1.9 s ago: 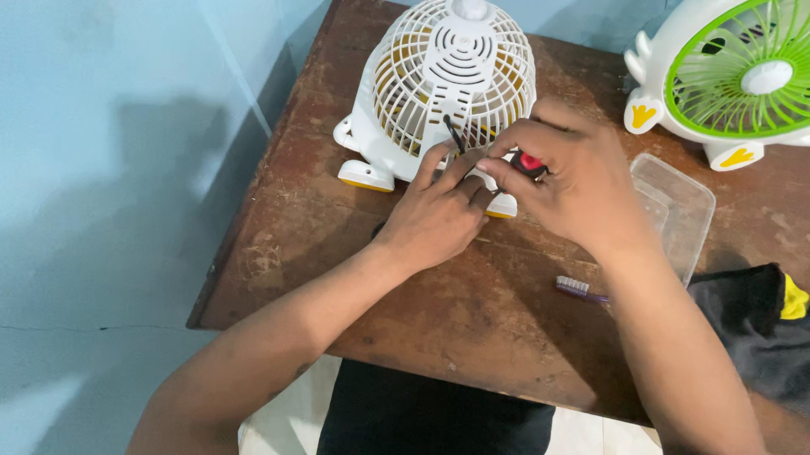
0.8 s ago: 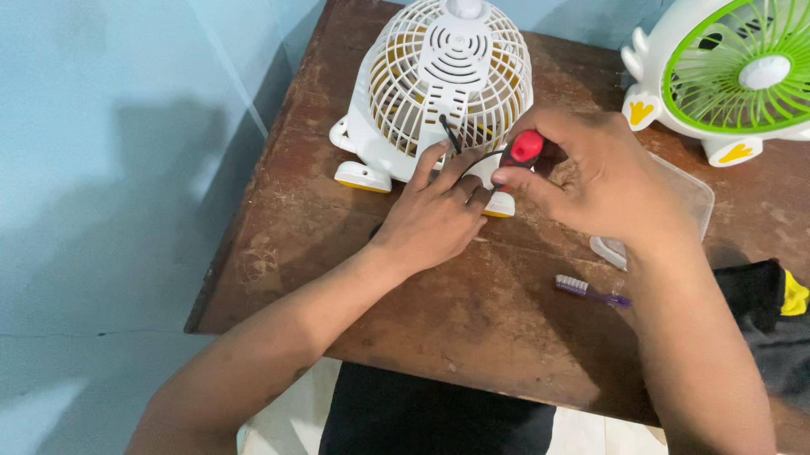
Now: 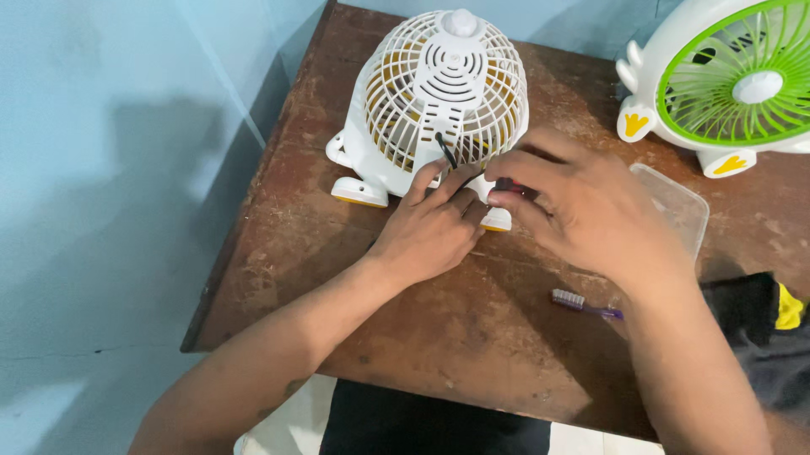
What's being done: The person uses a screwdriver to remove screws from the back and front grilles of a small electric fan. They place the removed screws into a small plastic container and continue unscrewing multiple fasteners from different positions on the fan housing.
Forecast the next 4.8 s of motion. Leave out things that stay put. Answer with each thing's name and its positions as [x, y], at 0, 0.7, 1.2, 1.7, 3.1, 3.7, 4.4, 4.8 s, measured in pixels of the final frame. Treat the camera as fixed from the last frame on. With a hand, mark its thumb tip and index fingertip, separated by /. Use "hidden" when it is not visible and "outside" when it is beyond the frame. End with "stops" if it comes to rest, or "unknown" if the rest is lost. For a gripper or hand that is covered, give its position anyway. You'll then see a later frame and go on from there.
left hand: [472, 226]/[476, 205] [475, 230]/[473, 206] [471, 227]/[471, 210] [473, 232]/[477, 204] [482, 224]/[477, 204] [481, 232]/[474, 206] [478, 234]/[477, 207] [501, 223]/[491, 189]
right hand: [499, 204]/[490, 171] [506, 209]/[493, 167] [523, 214]/[498, 176] [497, 197]/[522, 165] [505, 199]/[529, 166] [511, 203]/[519, 166] [517, 201]/[514, 167] [500, 193]/[527, 175]

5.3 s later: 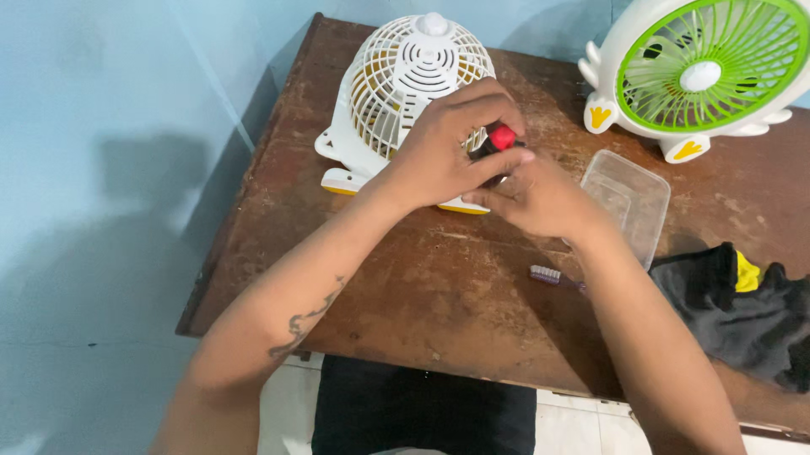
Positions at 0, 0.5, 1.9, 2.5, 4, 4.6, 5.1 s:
left hand: [527, 163]/[520, 132] [516, 161]/[522, 122] [516, 158]/[518, 120] [522, 160]/[508, 126] [506, 157]/[522, 120] [509, 154]/[508, 127] [524, 160]/[503, 128]
right hand: [480, 198]/[488, 175] [475, 194]/[472, 179] [469, 190]/[476, 174] [470, 196]/[474, 175] [474, 187]/[476, 167] [476, 182]/[482, 166] [485, 180]/[497, 166]

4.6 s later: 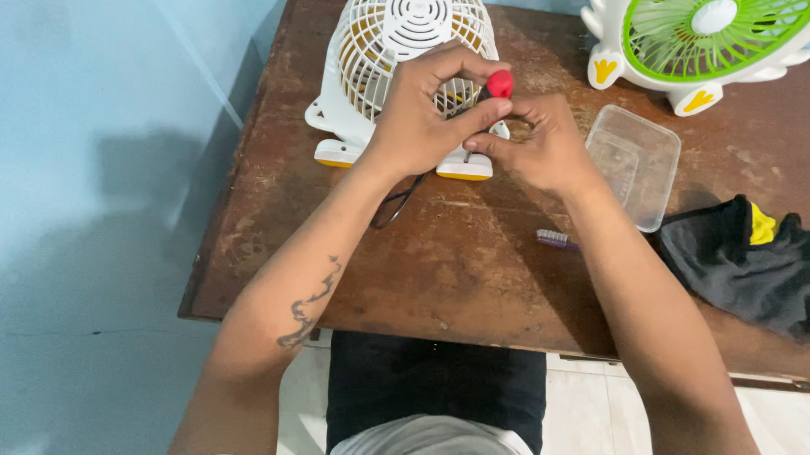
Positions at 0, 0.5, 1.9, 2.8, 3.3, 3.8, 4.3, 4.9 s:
white and yellow electric fan: [408, 68] [414, 65] [418, 71] [405, 55] [373, 38] [463, 14] [483, 23] [478, 20]
red and black screwdriver: [490, 104] [485, 105] [533, 116] [448, 140] [488, 116] [524, 123] [523, 138] [508, 137]
left hand: [505, 109]/[502, 79] [521, 116]/[498, 81] [395, 145]/[398, 87] [388, 150]/[360, 127] [315, 77]/[271, 46] [415, 78]/outside [431, 94]/[407, 11] [438, 106]/[397, 28]
right hand: [472, 144]/[478, 126] [482, 142]/[495, 125] [522, 139]/[525, 133] [426, 156]/[432, 145] [477, 134]/[485, 106] [537, 140]/[540, 107] [527, 150]/[533, 122] [504, 146]/[514, 136]

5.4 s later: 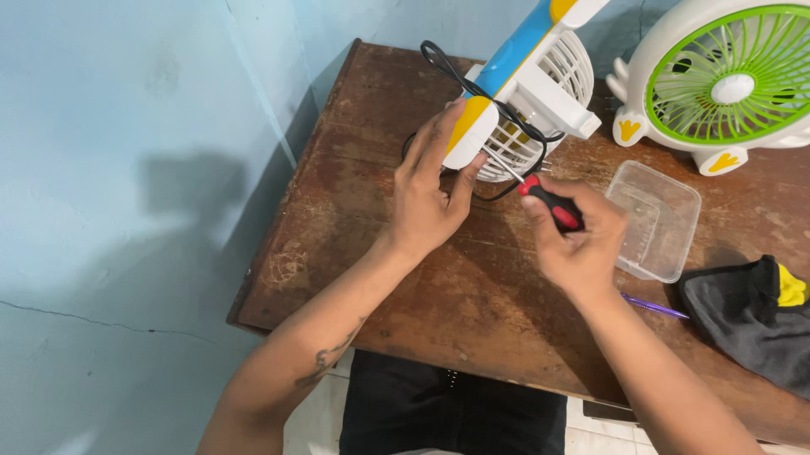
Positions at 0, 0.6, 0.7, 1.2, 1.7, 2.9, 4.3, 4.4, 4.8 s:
white and yellow electric fan: [521, 86] [517, 90] [513, 90] [515, 91] [515, 96] [513, 93] [516, 94] [519, 96] [497, 92]
red and black screwdriver: [537, 192] [529, 197] [525, 195] [522, 197] [520, 199] [523, 197] [521, 197] [521, 197] [530, 210]
left hand: [479, 157]/[458, 104] [477, 160]/[449, 100] [475, 158]/[450, 100] [469, 163]/[451, 113] [472, 165]/[451, 115] [473, 165]/[452, 114] [461, 174]/[451, 108] [462, 169]/[451, 107] [440, 134]/[409, 85]
right hand: [529, 198]/[540, 185] [515, 209]/[540, 179] [517, 201]/[536, 182] [513, 204]/[529, 191] [517, 197]/[517, 195] [519, 201]/[520, 197] [519, 206]/[528, 201] [519, 206]/[527, 201] [513, 227]/[531, 228]

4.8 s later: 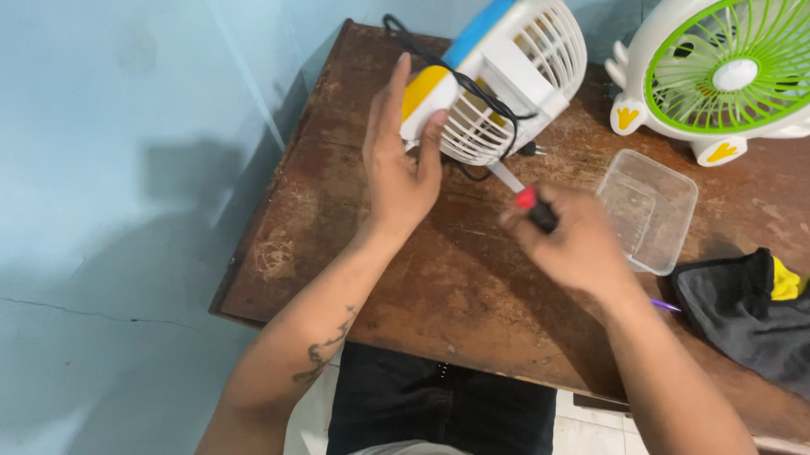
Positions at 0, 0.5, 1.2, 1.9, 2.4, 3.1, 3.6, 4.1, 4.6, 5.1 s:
white and yellow electric fan: [497, 76] [475, 84] [470, 79] [441, 137] [459, 131] [446, 84] [472, 84] [456, 83] stops
red and black screwdriver: [529, 202] [577, 154] [653, 103] [548, 111] [568, 109] [587, 84] [656, 136] [693, 189] [690, 190] [684, 190]
left hand: [437, 120]/[405, 67] [381, 124]/[360, 95] [437, 210]/[403, 163] [460, 242]/[420, 210] [412, 143]/[432, 107] [415, 103]/[369, 15] [476, 172]/[393, 90] [624, 214]/[629, 213] [626, 212]/[627, 218] [628, 202]/[622, 207]
right hand: [511, 219]/[530, 221] [577, 134]/[548, 133] [573, 97]/[624, 100] [498, 124]/[535, 106] [517, 107]/[549, 114] [497, 128]/[550, 68] [588, 170]/[635, 126] [666, 222]/[679, 207] [664, 214]/[678, 201] [661, 215]/[678, 202]

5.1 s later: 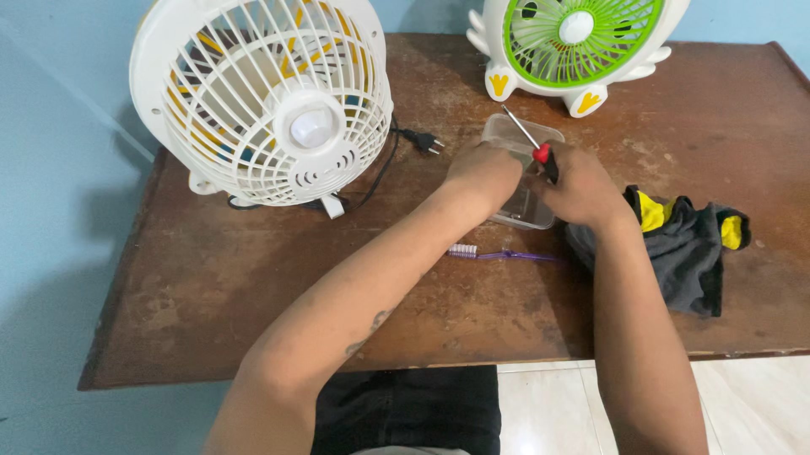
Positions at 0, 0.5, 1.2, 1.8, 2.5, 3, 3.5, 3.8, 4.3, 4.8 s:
white and yellow electric fan: [263, 97] [263, 97] [263, 97] [263, 97] [263, 97] [263, 97] [249, 121] [244, 136] [249, 139] [250, 140]
red and black screwdriver: [543, 155] [545, 155] [540, 194] [541, 192] [529, 192] [538, 192] [410, 130] [379, 94] [365, 94] [347, 95]
small metal screw: hidden hidden [461, 174] [463, 174] [453, 179] [482, 141] [288, 65] [237, 21] [227, 27] [213, 30]
left hand: [501, 176]/[499, 181] [496, 184]/[497, 181] [459, 179]/[457, 163] [463, 181]/[458, 168] [467, 190]/[462, 171] [398, 138]/[377, 102] [178, 26]/outside [180, 50]/outside [183, 69]/[161, 2] [175, 70]/[160, 2]
right hand: [530, 183]/[542, 167] [523, 180]/[544, 170] [526, 214]/[535, 203] [521, 215]/[534, 211] [511, 215]/[523, 197] [531, 225]/[524, 189] [428, 166]/[433, 117] [402, 122]/[409, 79] [382, 117]/[391, 87] [360, 118]/[369, 83]

